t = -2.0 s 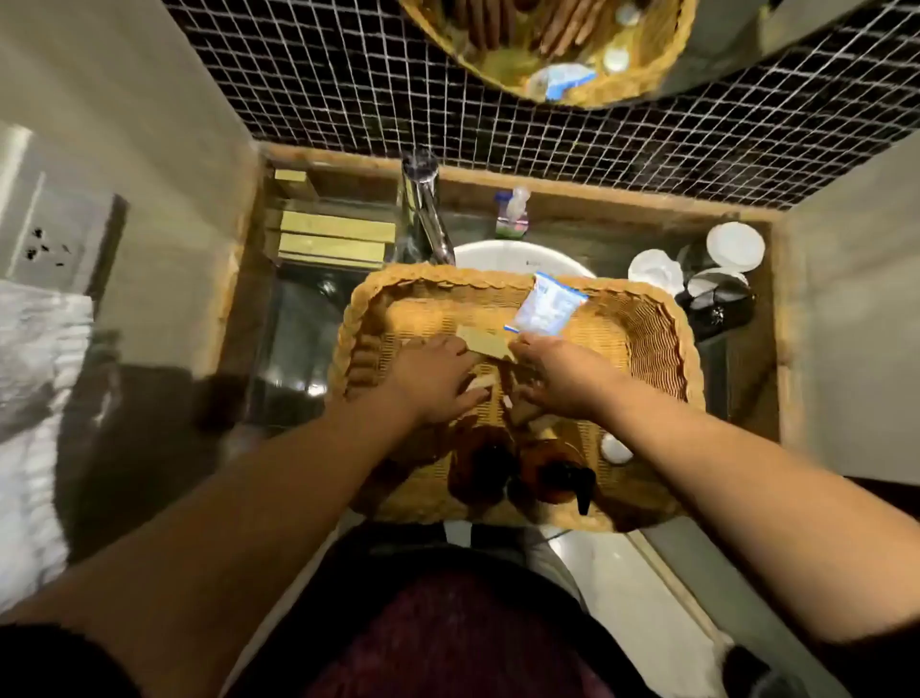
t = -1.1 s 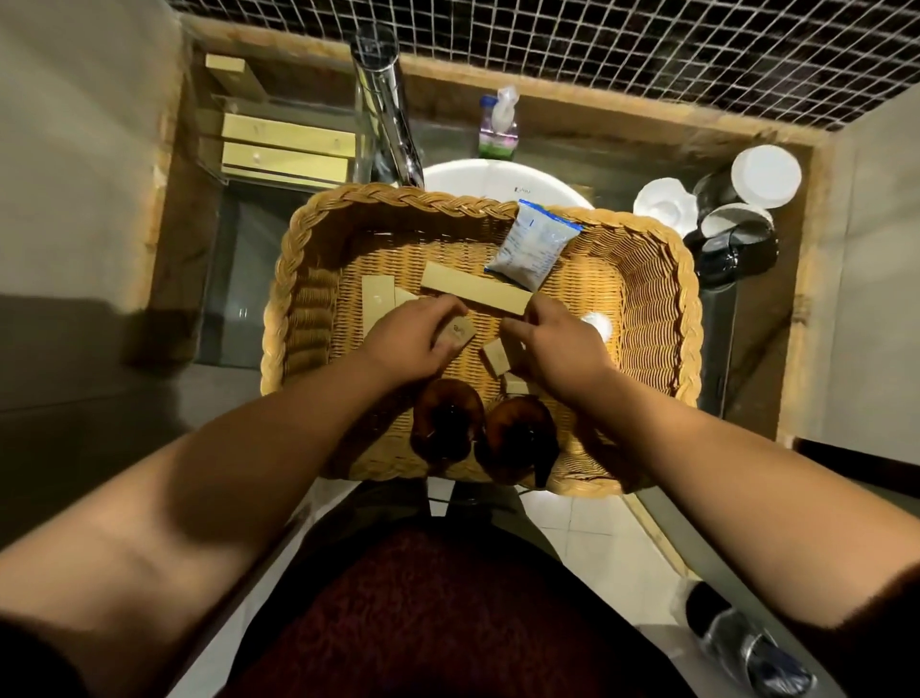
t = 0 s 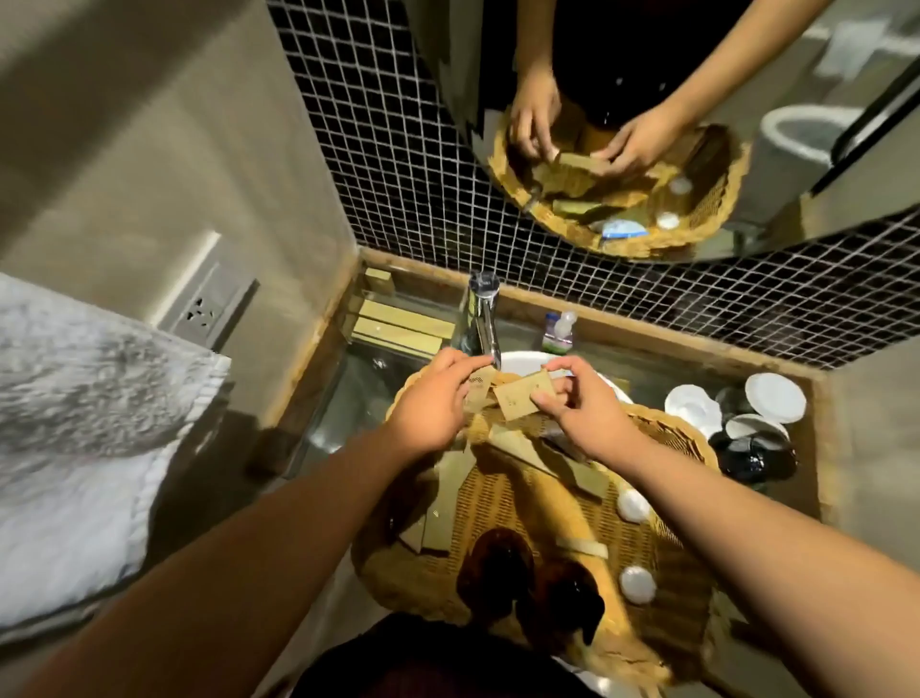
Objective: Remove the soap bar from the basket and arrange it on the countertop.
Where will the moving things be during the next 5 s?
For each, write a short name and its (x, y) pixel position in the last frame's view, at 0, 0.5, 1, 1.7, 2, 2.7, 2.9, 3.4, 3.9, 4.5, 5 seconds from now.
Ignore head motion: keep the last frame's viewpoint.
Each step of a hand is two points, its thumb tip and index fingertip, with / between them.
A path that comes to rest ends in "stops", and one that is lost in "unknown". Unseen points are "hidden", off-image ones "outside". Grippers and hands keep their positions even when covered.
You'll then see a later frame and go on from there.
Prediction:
small tan soap box: (480, 386) (405, 292) hidden hidden hidden hidden hidden hidden (374, 281) stops
small tan soap box: (523, 394) (462, 295) (418, 285) hidden hidden hidden hidden hidden hidden (402, 280) (402, 280)
left hand: (472, 380)/(489, 357) (391, 302)/(407, 282) (361, 287)/(361, 278) (377, 284)/(378, 278) (375, 306)/(370, 268) (389, 330)/(383, 307) (387, 334)/(386, 313) (395, 326)/(389, 284) (413, 310)/(404, 272) (565, 421)/(569, 378) (569, 553)/(570, 527)
right hand: (536, 399)/(544, 372) (475, 295)/(472, 272) (426, 299)/(414, 270) (420, 306)/(422, 295) (414, 328)/(412, 306) (396, 339)/(403, 318) (393, 336)/(398, 321) (394, 323)/(399, 298) (413, 308)/(430, 267) (617, 436)/(634, 378) (594, 555)/(595, 546)

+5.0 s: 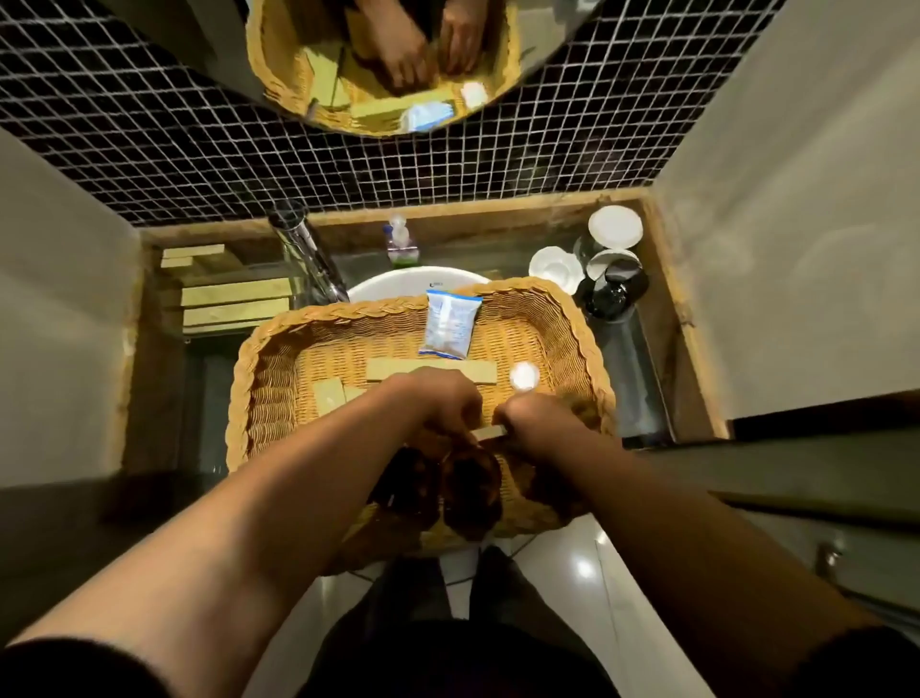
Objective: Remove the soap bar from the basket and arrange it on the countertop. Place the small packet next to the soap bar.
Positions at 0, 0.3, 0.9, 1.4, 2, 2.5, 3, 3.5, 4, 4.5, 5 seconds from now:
small tan soap box: (489, 433) (466, 391) (274, 267) (178, 234) hidden hidden hidden hidden (207, 260) stops
left hand: (475, 446)/(473, 423) (453, 398)/(454, 388) (270, 276)/(271, 260) (195, 293)/(161, 257) (201, 314)/(199, 305) (209, 304)/(190, 261) (189, 305)/(178, 251) (227, 282)/(203, 230) (384, 328)/(383, 284) (442, 344)/(425, 303) (433, 345)/(442, 328)
right hand: (499, 437)/(500, 429) (477, 386)/(471, 364) (281, 256)/(275, 241) (185, 247)/(172, 224) (235, 275)/(222, 263) (213, 305)/(208, 257) (229, 305)/(201, 245) (311, 287)/(284, 204) (470, 313)/(439, 248) (470, 358)/(465, 319) (429, 360)/(456, 323)

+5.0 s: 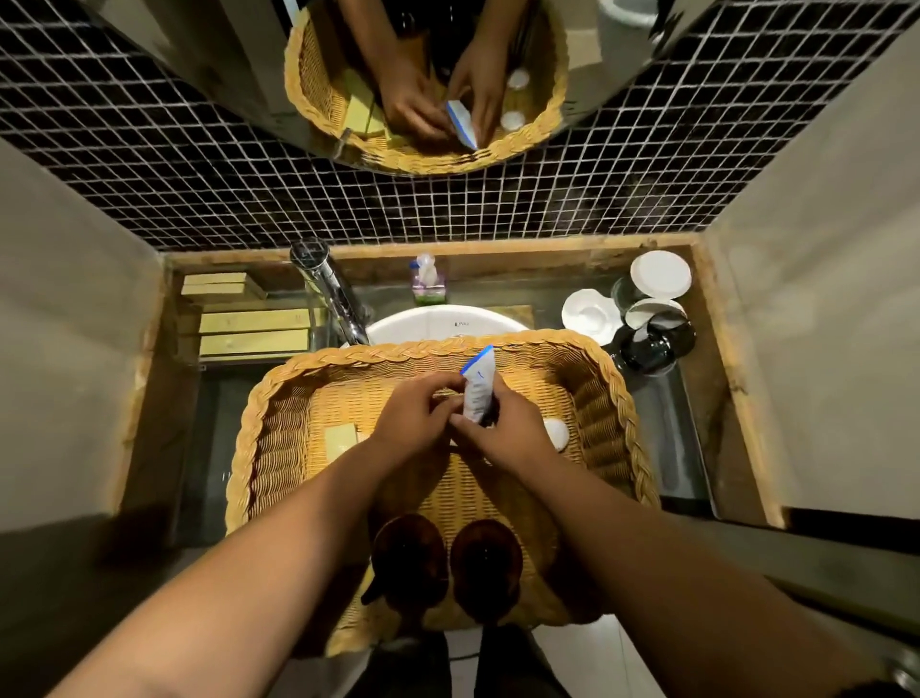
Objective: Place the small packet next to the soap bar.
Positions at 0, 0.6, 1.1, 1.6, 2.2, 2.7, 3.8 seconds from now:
blue and white packet: (479, 383) (459, 390) (370, 319) (192, 280) (192, 246) hidden (262, 264)
left hand: (455, 397)/(466, 378) (453, 394)/(455, 360) (360, 328)/(334, 311) (216, 290)/(156, 210) (187, 259)/(160, 207) (231, 264)/(230, 245) (238, 275)/(246, 260)
right hand: (450, 415)/(482, 372) (473, 404)/(468, 382) (399, 347)/(401, 313) (190, 227)/(175, 219) (194, 246)/(187, 206) (241, 322)/(234, 236) (271, 331)/(269, 263)

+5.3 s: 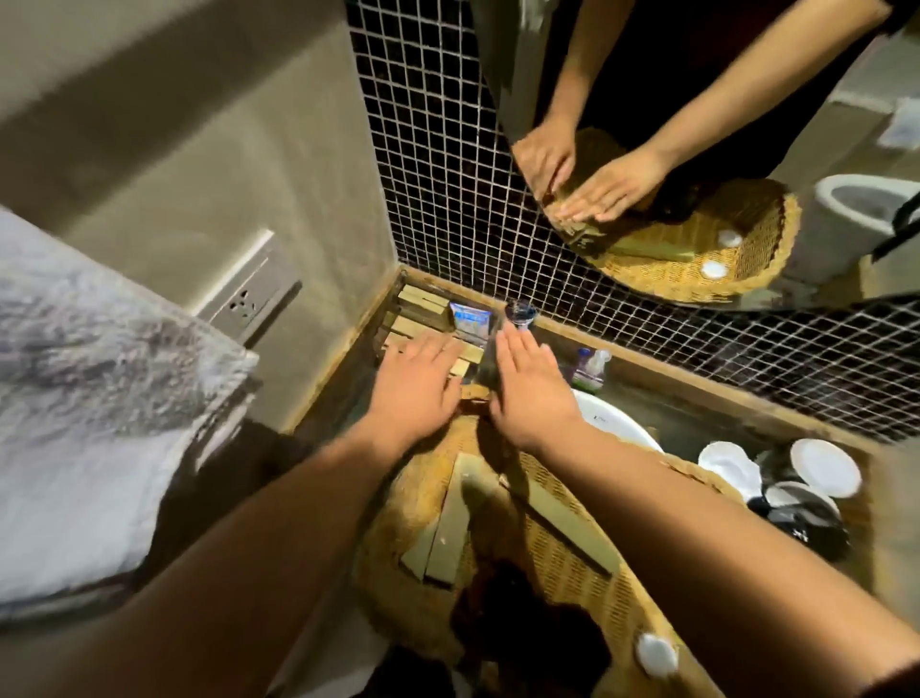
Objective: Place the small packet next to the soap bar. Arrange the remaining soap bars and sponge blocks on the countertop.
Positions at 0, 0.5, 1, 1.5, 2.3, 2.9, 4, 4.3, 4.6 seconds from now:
long tan box: (561, 520) (561, 520) (565, 523) (576, 483) (577, 427) (438, 293) (432, 326) stops
left hand: (458, 377)/(458, 341) (540, 503)/(548, 465) (542, 522)/(568, 496) (541, 487)/(557, 456) (524, 432)/(564, 401) (394, 295)/(427, 261) (405, 327)/(417, 315) (406, 335)/(422, 309) (399, 366)/(413, 341)
right hand: (493, 387)/(503, 326) (582, 526)/(592, 461) (594, 580)/(585, 523) (611, 545)/(618, 488) (616, 468)/(608, 435) (486, 328)/(461, 297) (466, 348)/(444, 318) (454, 348)/(445, 327) (451, 360)/(445, 327)

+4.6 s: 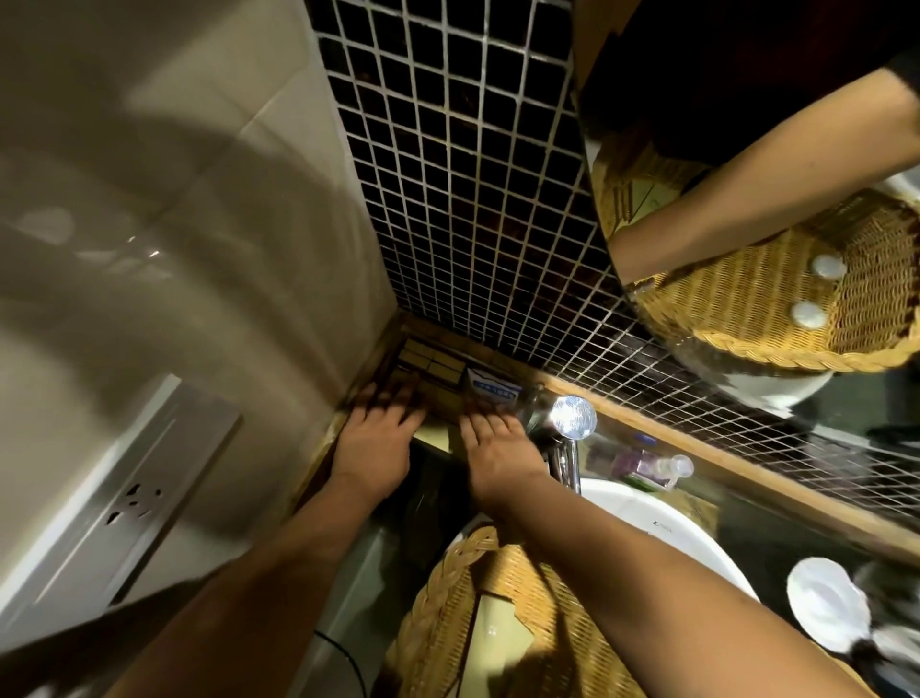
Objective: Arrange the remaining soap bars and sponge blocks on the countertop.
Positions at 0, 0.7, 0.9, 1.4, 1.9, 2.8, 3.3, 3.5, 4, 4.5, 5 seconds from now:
long tan box: (490, 648) (490, 648) (490, 648) (490, 648) (490, 648) (490, 648) (490, 648) (490, 648) (487, 663) (534, 595) (548, 599)
left hand: (400, 455)/(418, 415) (428, 440)/(423, 424) (426, 434)/(420, 427) (422, 437)/(415, 438) (423, 442)/(419, 430) (436, 444)/(431, 410) (474, 618)/(474, 556) outside/(476, 659) outside/(503, 679) (564, 674)/(604, 629) outside/(652, 652)
right hand: (470, 455)/(461, 403) (473, 452)/(461, 416) (473, 435)/(463, 421) (490, 428)/(477, 423) (469, 429)/(462, 423) (474, 452)/(461, 403) (524, 610)/(494, 536) (533, 691)/(487, 636) outside/(530, 655) outside/(692, 660) outside/(679, 659)

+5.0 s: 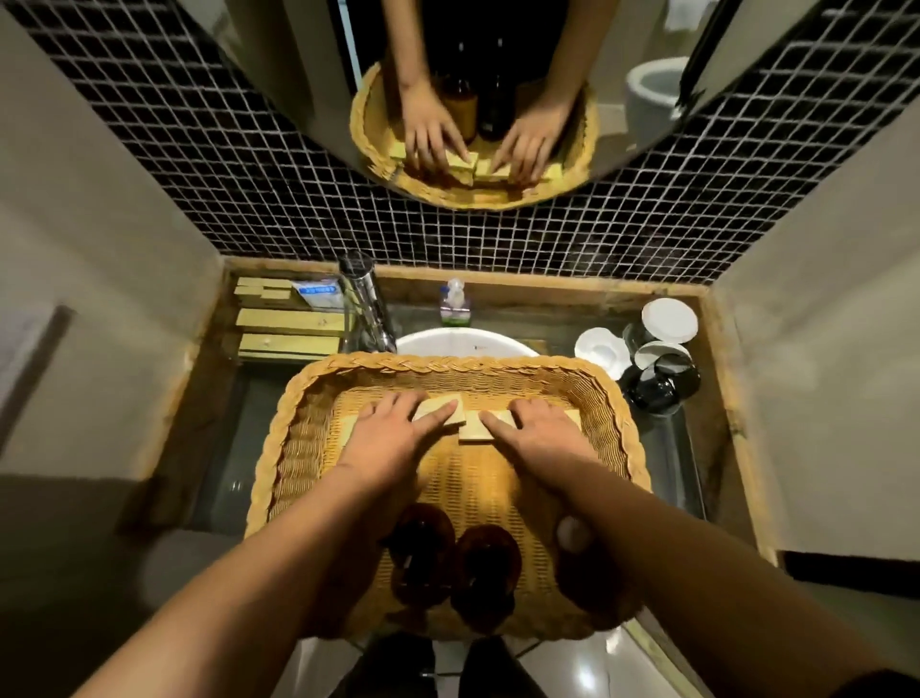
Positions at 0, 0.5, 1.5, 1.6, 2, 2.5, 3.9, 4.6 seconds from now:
long tan box: (404, 419) (325, 299) (281, 345) (287, 350) (302, 352) (313, 361) (299, 360) (299, 360)
long tan box: (519, 425) (491, 277) (355, 239) (354, 241) (344, 247) (344, 248) (292, 318) (254, 318)
left hand: (426, 460)/(456, 396) (328, 335)/(374, 277) (259, 335)/(300, 305) (275, 333)/(304, 316) (279, 340)/(317, 324) (278, 361)/(317, 336) (262, 436)/(264, 389) (270, 393)/(284, 343)
right hand: (499, 443)/(487, 404) (513, 317)/(451, 259) (387, 265)/(333, 229) (382, 267)/(331, 233) (376, 277)/(328, 238) (377, 280)/(329, 239) (281, 349)/(248, 322) (286, 334)/(291, 276)

